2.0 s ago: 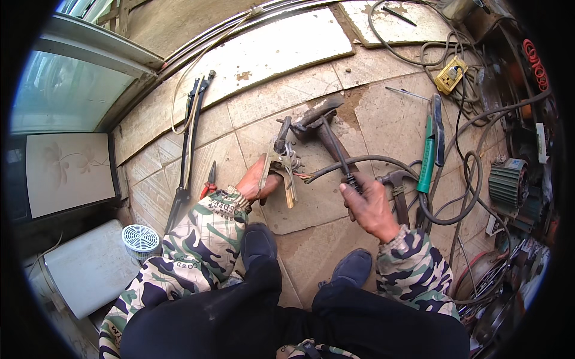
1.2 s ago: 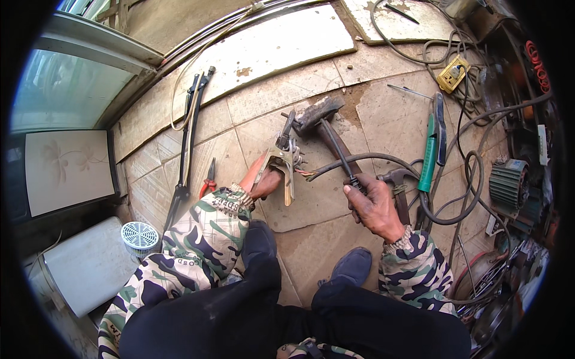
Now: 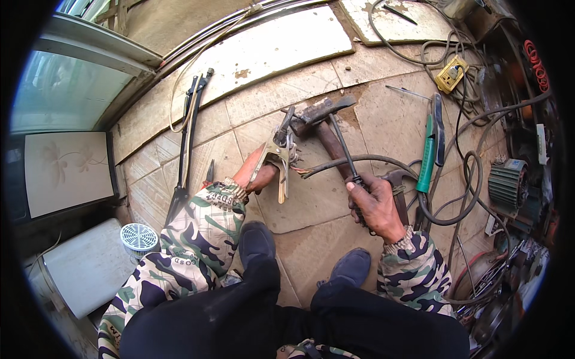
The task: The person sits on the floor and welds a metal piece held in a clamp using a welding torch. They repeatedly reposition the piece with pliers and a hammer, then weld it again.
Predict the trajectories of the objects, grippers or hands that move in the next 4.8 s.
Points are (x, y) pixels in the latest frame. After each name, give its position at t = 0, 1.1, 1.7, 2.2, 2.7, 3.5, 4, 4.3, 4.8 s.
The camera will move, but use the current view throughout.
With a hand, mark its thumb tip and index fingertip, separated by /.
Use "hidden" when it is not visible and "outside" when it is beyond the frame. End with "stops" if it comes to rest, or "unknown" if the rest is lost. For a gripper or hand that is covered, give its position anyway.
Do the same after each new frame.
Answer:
chipping hammer with spring handle: (346, 153) (344, 150) (340, 154) (338, 151) (335, 156) (357, 151) (322, 235) stops
green and black welding electrode holder: (432, 143) (432, 143) (432, 143) (432, 143) (432, 143) (432, 143) (432, 143) (438, 149) (455, 138)
brass clamp and pliers gripping a metal piece: (278, 152) (279, 156) (280, 157) (280, 158) (282, 155) (284, 160) (284, 160) stops
left hand: (279, 154)/(286, 150) (280, 164)/(289, 158) (284, 170)/(292, 158) (283, 171)/(291, 158) (283, 169)/(290, 162) (286, 172)/(291, 168) (287, 169)/(291, 159) (283, 160)/(292, 156) (292, 161)/(299, 153)
right hand: (349, 183)/(349, 194) (346, 181)/(348, 192) (339, 183)/(340, 196) (338, 186)/(344, 187) (338, 188)/(346, 180) (350, 189)/(354, 187) (340, 248)/(345, 251) (422, 172)/(435, 181) (432, 158)/(439, 155)

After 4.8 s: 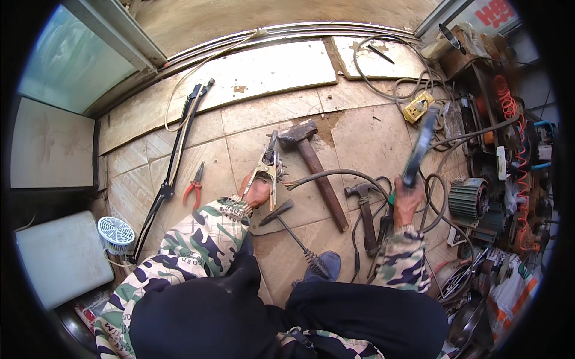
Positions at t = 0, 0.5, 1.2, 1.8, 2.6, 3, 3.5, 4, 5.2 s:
green and black welding electrode holder: (416, 157) (369, 173) (335, 187) (323, 190) (318, 190) (318, 189) (318, 189) (313, 190) (321, 184)
left hand: (271, 173)/(278, 166) (272, 174)/(276, 169) (270, 180)/(270, 171) (269, 183)/(268, 174) (270, 180)/(271, 173) (267, 183)/(270, 181) (266, 183)/(268, 180) (268, 181)/(270, 174) (267, 183)/(270, 182)
right hand: (396, 174)/(402, 171) (357, 194)/(360, 189) (332, 208)/(330, 187) (320, 208)/(320, 192) (315, 207)/(316, 194) (314, 205)/(316, 192) (317, 206)/(315, 194) (317, 209)/(316, 194) (319, 204)/(318, 190)

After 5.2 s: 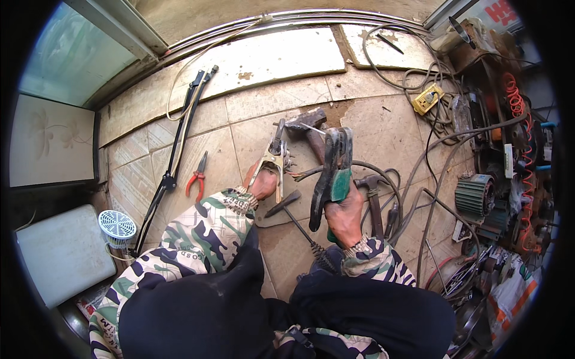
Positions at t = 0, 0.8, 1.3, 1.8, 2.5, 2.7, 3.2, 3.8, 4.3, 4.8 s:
green and black welding electrode holder: (335, 178) (329, 179) (382, 173) (379, 172) (336, 179) stops
left hand: (276, 174)/(278, 173) (274, 172)/(278, 169) (278, 171)/(280, 163) (279, 171)/(281, 166) (278, 170)/(277, 160) stops
right hand: (330, 198)/(329, 184) (331, 199)/(330, 185) (373, 186)/(372, 178) (369, 191)/(367, 178) (331, 199)/(332, 184) stops

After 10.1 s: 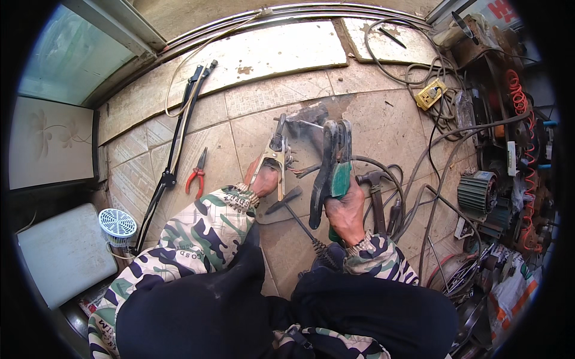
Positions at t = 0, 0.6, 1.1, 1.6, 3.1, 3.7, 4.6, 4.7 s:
green and black welding electrode holder: (334, 172) (335, 173) (333, 172) (345, 173) (363, 187) (380, 190) (368, 194) (367, 192)
brass clamp and pliers gripping a metal piece: (275, 153) (275, 154) (271, 155) (278, 155) (272, 167) (266, 178) (267, 164) (268, 164)
left hand: (274, 166)/(277, 165) (280, 164)/(281, 155) (265, 166)/(266, 162) (285, 166)/(287, 156) (276, 171)/(269, 159) (276, 182)/(274, 169) (275, 164)/(271, 153) (274, 163)/(270, 153)
right hand: (329, 194)/(330, 180) (329, 193)/(330, 178) (319, 195)/(323, 184) (336, 193)/(334, 179) (341, 201)/(347, 201) (356, 206)/(361, 202) (343, 211)/(349, 214) (342, 208)/(349, 213)

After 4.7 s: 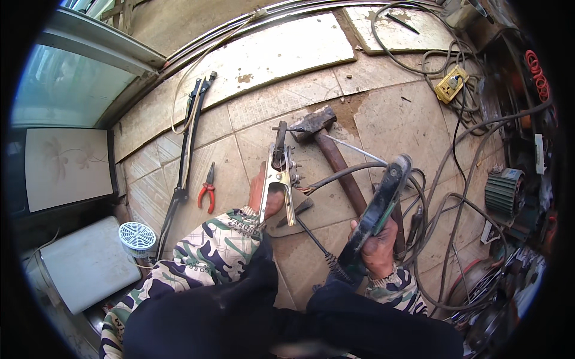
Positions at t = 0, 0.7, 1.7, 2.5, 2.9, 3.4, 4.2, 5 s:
chipping hammer with spring handle: (314, 237) (314, 237) (314, 237) (353, 194) (322, 157) (324, 158) (329, 163) (324, 160)
green and black welding electrode holder: (378, 210) (425, 154) (426, 166) stops
brass clamp and pliers gripping a metal piece: (279, 175) (282, 172) (283, 169) (292, 167) (291, 171) (288, 171) (289, 171) (278, 168)
left hand: (284, 174)/(281, 163) (285, 176)/(281, 164) (289, 176)/(275, 164) (288, 183)/(275, 167) (287, 183)/(274, 169) (284, 181)/(273, 170) (286, 177)/(281, 163) (279, 184)/(283, 179)
right hand: (355, 223)/(362, 227) (415, 145)/(416, 149) (406, 194)/(410, 191) (361, 238)/(362, 234) (331, 187)/(337, 183) (329, 187)/(332, 192) (328, 190)/(331, 200) (323, 194)/(330, 198)

